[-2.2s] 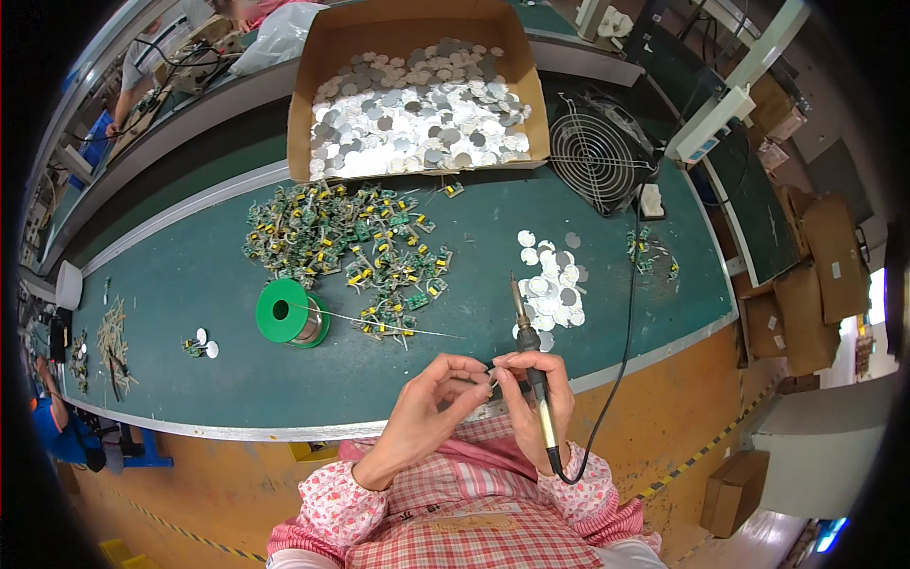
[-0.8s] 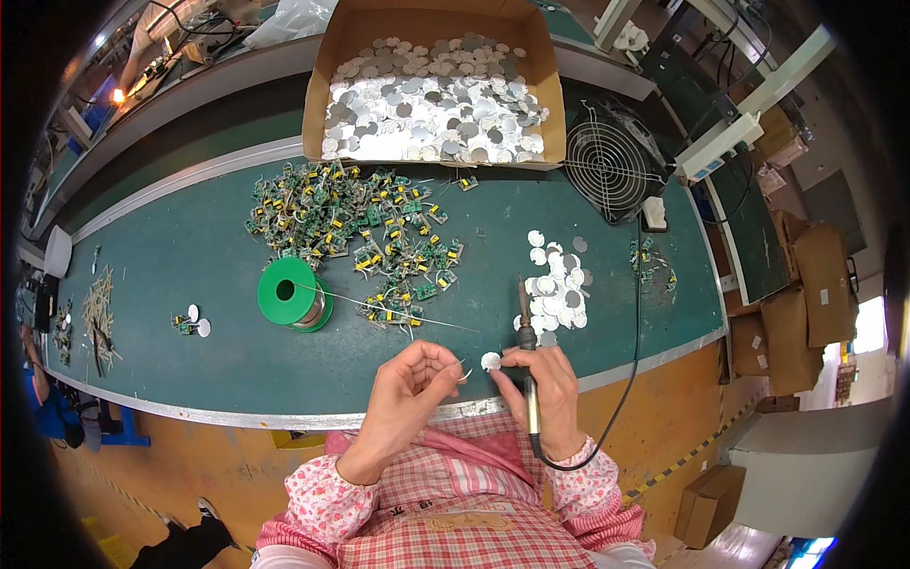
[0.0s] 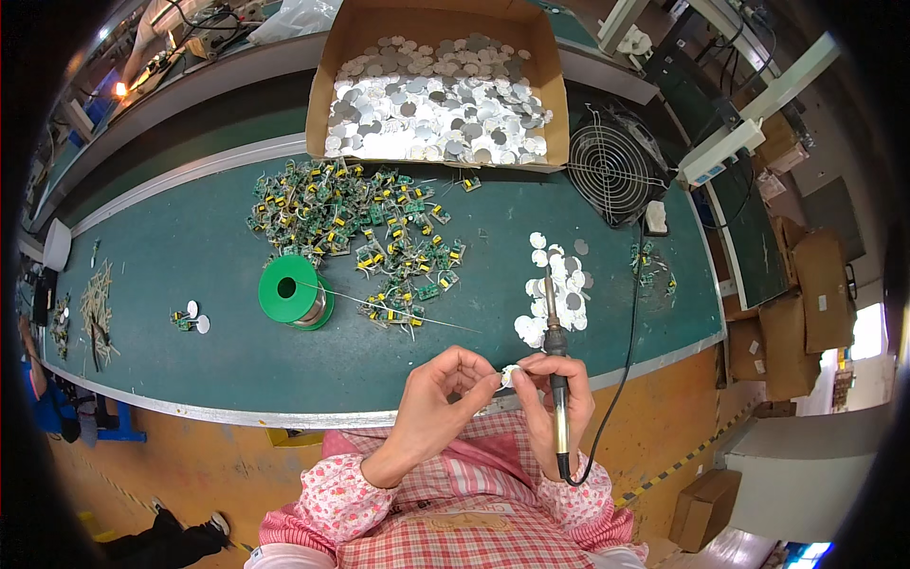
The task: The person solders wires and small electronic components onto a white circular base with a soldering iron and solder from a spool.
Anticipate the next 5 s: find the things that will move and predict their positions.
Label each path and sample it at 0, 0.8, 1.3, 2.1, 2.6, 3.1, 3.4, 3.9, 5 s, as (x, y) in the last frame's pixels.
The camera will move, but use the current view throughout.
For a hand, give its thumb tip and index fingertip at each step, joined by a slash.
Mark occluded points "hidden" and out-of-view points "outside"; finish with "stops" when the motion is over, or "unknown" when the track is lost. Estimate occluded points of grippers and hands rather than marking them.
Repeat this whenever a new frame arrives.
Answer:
soldering iron: (557, 374) (567, 371) (559, 419) (541, 430) (553, 362) (547, 365) (542, 367) (536, 369) (560, 410)
small green and yellow circuit board with wires: (458, 394) hidden hidden hidden (471, 374) (468, 378) (467, 382) (465, 380) (447, 344)
white circular base: (510, 376) (508, 370) (500, 342) (494, 341) (512, 359) (509, 372) (506, 374) (501, 373) (482, 324)
left hand: (494, 380)/(487, 370) (490, 370)/(492, 367) (480, 343)/(483, 338) (477, 345)/(480, 340) (498, 366)/(500, 363) (493, 382)/(491, 384) (490, 388)/(490, 386) (489, 384)/(484, 376) (478, 341)/(478, 337)
right hand: (515, 374)/(533, 364) (541, 375)/(551, 353) (563, 416)/(564, 399) (530, 423)/(534, 404) (518, 365)/(540, 339) (516, 374)/(532, 349) (514, 374)/(527, 351) (510, 373)/(518, 352) (552, 403)/(554, 389)

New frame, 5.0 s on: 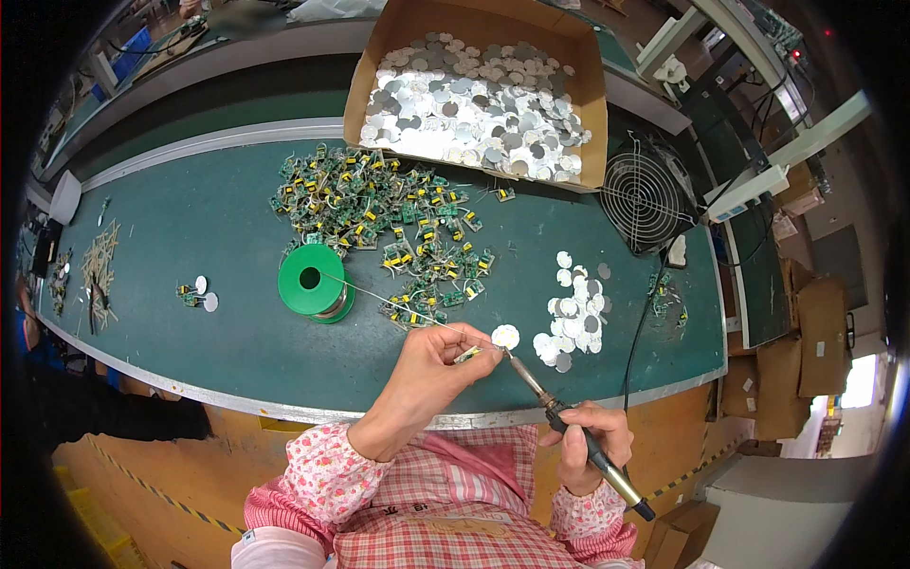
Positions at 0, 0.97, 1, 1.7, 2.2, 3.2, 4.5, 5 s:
soldering iron: (573, 430) (602, 415) (600, 411) (561, 402) (525, 384) (560, 383) (548, 360) (560, 367)
small green and yellow circuit board with wires: (468, 353) (313, 385) (283, 374) (207, 318) stops
white circular base: (505, 337) (344, 364) (313, 352) (203, 289) stops
small green and yellow circuit board with wires: hidden hidden hidden (441, 349) (474, 364) (525, 371) hidden hidden
left hand: (499, 353)/(499, 350) (342, 381)/(335, 372) (307, 369)/(299, 359) (420, 356)/(431, 340) (445, 377)/(439, 357) (509, 396)/(503, 371) (481, 380)/(482, 371) (507, 351)/(505, 349)
right hand: (566, 423)/(569, 409) (607, 404)/(603, 392) (605, 402)/(600, 391) (549, 397)/(542, 383) (482, 377)/(502, 365) (534, 360)/(550, 353) (537, 342)/(542, 326) (540, 350)/(549, 341)

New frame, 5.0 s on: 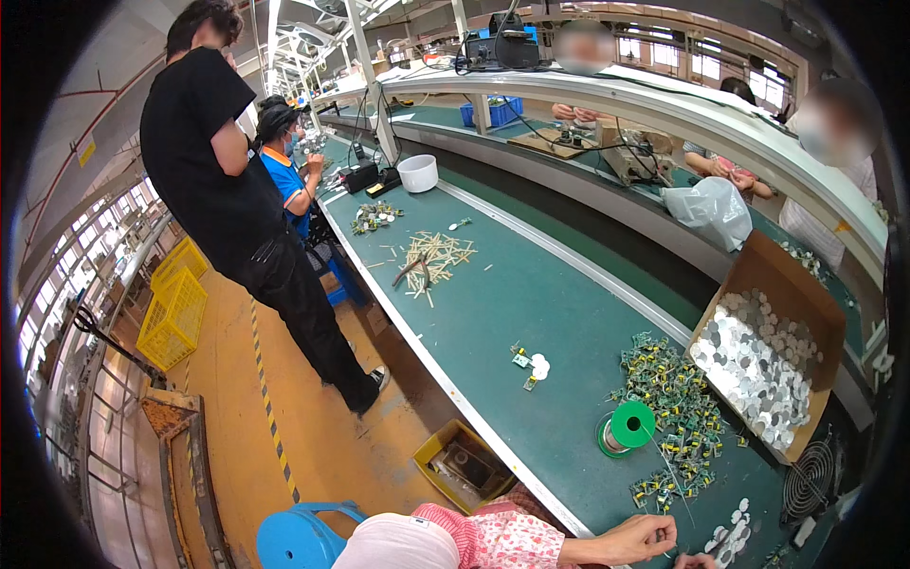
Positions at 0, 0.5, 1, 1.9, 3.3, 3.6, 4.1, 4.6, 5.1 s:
left hand: (671, 540)/(668, 540) (655, 538)/(655, 536) (659, 555)/(661, 547) (664, 549)/(667, 548) (667, 539)/(668, 539) (660, 558)/(659, 557) (654, 562)/(650, 563) stops

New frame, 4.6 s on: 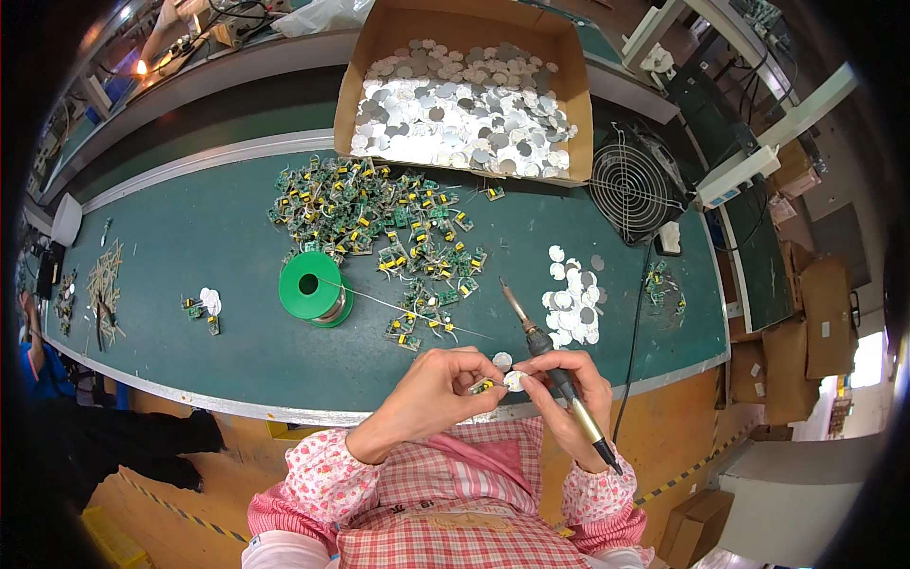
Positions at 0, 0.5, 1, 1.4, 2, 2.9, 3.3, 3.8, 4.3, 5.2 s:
soldering iron: (556, 374) (554, 369) (585, 408) (568, 417) (585, 416) (555, 387) (541, 382) (531, 392) (543, 392) (553, 377)
small green and yellow circuit board with wires: (481, 385) (481, 381) (461, 348) (459, 347) (461, 352) (241, 328) stops
white circular base: (516, 381) (515, 376) (493, 331) (494, 328) (494, 335) (251, 306) stops
small green and yellow circuit board with wires: hidden hidden hidden hidden hidden (422, 355) (416, 352) (396, 382) (475, 405) (450, 392)
left hand: (500, 389)/(496, 384) (500, 387)/(498, 383) (487, 350)/(488, 344) (487, 342)/(490, 339) (485, 353)/(488, 348) (416, 363)/(422, 347) (418, 366)/(401, 359) (403, 384)/(396, 370) (487, 418)/(481, 392) (479, 389)/(477, 382)
right hand: (525, 378)/(536, 357) (525, 374)/(536, 353) (585, 401)/(584, 384) (568, 424)/(569, 401) (589, 417)/(585, 398) (539, 375)/(532, 362) (526, 380)/(518, 364) (500, 386)/(505, 375) (494, 402)/(520, 379) (510, 376)/(526, 367)

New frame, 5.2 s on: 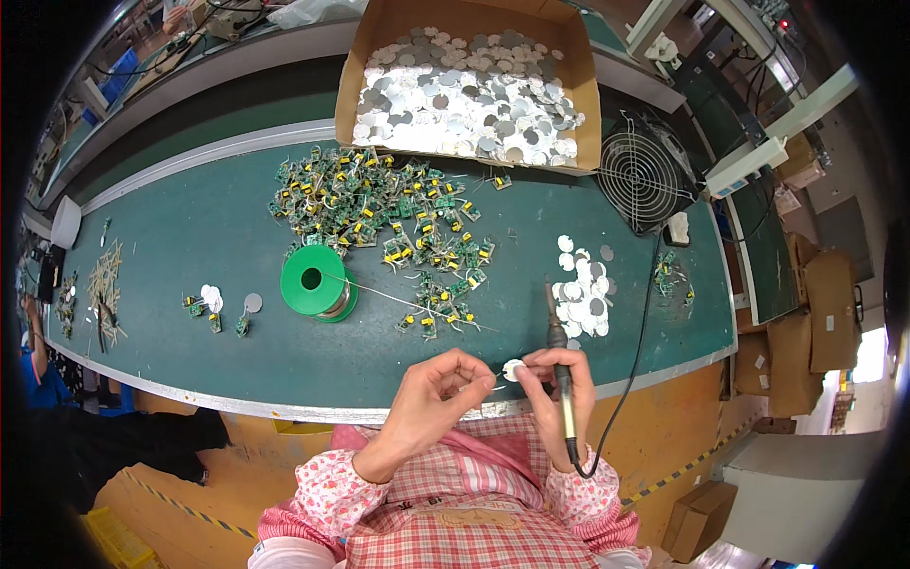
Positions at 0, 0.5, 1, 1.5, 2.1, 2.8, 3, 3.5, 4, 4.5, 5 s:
soldering iron: (562, 370) (571, 380) (572, 380) (579, 417) (566, 414) (563, 362) (566, 363) (565, 364) (561, 365) (593, 385) (571, 415)
white circular base: (513, 370) (522, 381) (524, 378) (511, 336) (513, 334) (521, 359) (525, 364) (524, 370) (522, 371) (502, 338) (498, 320)
small green and yellow circuit board with wires: (458, 387) (469, 397) hidden hidden hidden hidden (490, 382) (482, 379) (482, 379) (461, 354) (459, 346)
left hand: (487, 383)/(485, 376) (504, 383)/(501, 375) (507, 380)/(510, 371) (491, 342)/(495, 335) (494, 340)/(495, 332) (501, 358)/(502, 355) (509, 378)/(510, 373) (509, 382)/(503, 378) (507, 385)/(503, 371) (491, 357)/(493, 352) (490, 338)/(492, 330)
right hand: (518, 369)/(535, 360) (526, 380)/(545, 373) (529, 377)/(548, 369) (579, 416)/(576, 400) (566, 413)/(560, 398) (532, 366)/(553, 343) (533, 367)/(556, 346) (534, 369)/(551, 350) (530, 372)/(547, 352) (574, 384)/(589, 369) (570, 419)/(576, 397)

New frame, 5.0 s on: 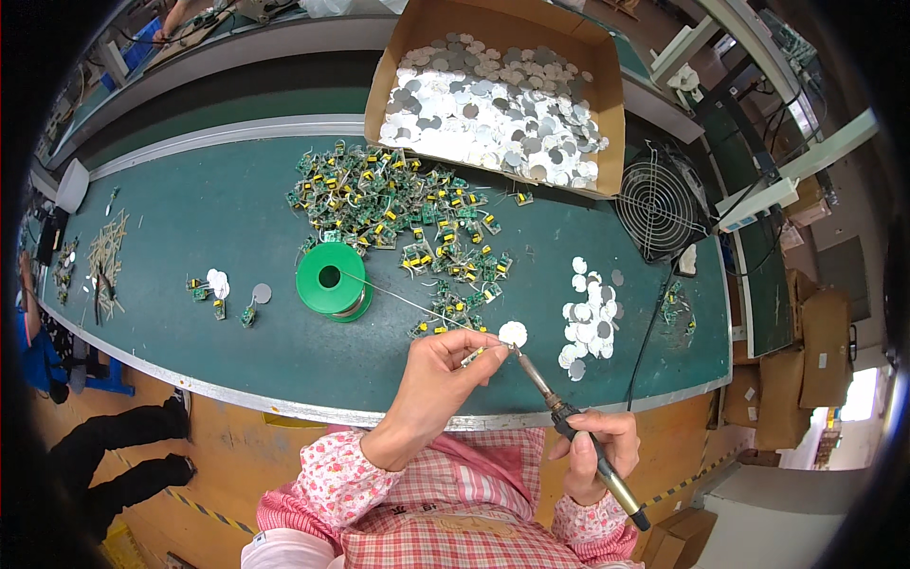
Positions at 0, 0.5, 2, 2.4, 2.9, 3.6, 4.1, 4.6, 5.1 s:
soldering iron: (576, 432) (570, 432) (557, 377) (507, 388) (538, 421) (555, 347) (581, 363) (574, 383) (567, 386)
white circular base: (512, 334) hidden (262, 321) stops
small green and yellow circuit board with wires: (472, 357) hidden (242, 333) stops
small green and yellow circuit board with wires: hidden hidden (442, 351) (473, 386) (491, 423) (465, 381) (463, 374) (465, 398) (463, 402)
white circular base: hidden hidden hidden hidden hidden (538, 345) (543, 355) (532, 383) (526, 388)
right hand: (576, 436)/(581, 415) (570, 431)/(571, 418) (539, 371)/(550, 355) (473, 389)/(495, 372) (501, 419)/(524, 411) (537, 354)/(548, 334) (544, 357)/(566, 350) (540, 381)/(559, 368) (528, 389)/(552, 371)

